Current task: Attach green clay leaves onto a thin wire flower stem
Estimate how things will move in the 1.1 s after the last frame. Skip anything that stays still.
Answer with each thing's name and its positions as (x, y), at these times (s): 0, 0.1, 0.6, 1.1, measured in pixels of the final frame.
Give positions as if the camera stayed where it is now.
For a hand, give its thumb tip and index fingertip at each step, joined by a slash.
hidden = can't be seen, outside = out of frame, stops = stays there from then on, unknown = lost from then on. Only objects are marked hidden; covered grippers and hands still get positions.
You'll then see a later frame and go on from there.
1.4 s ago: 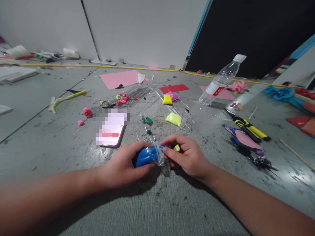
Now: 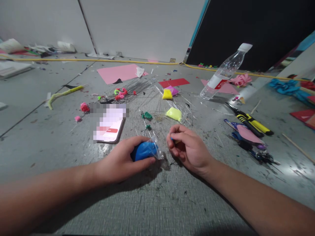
right hand: (171, 134)/(172, 133) (172, 139)/(172, 135) (172, 147)/(167, 145) (165, 158)/(157, 161)

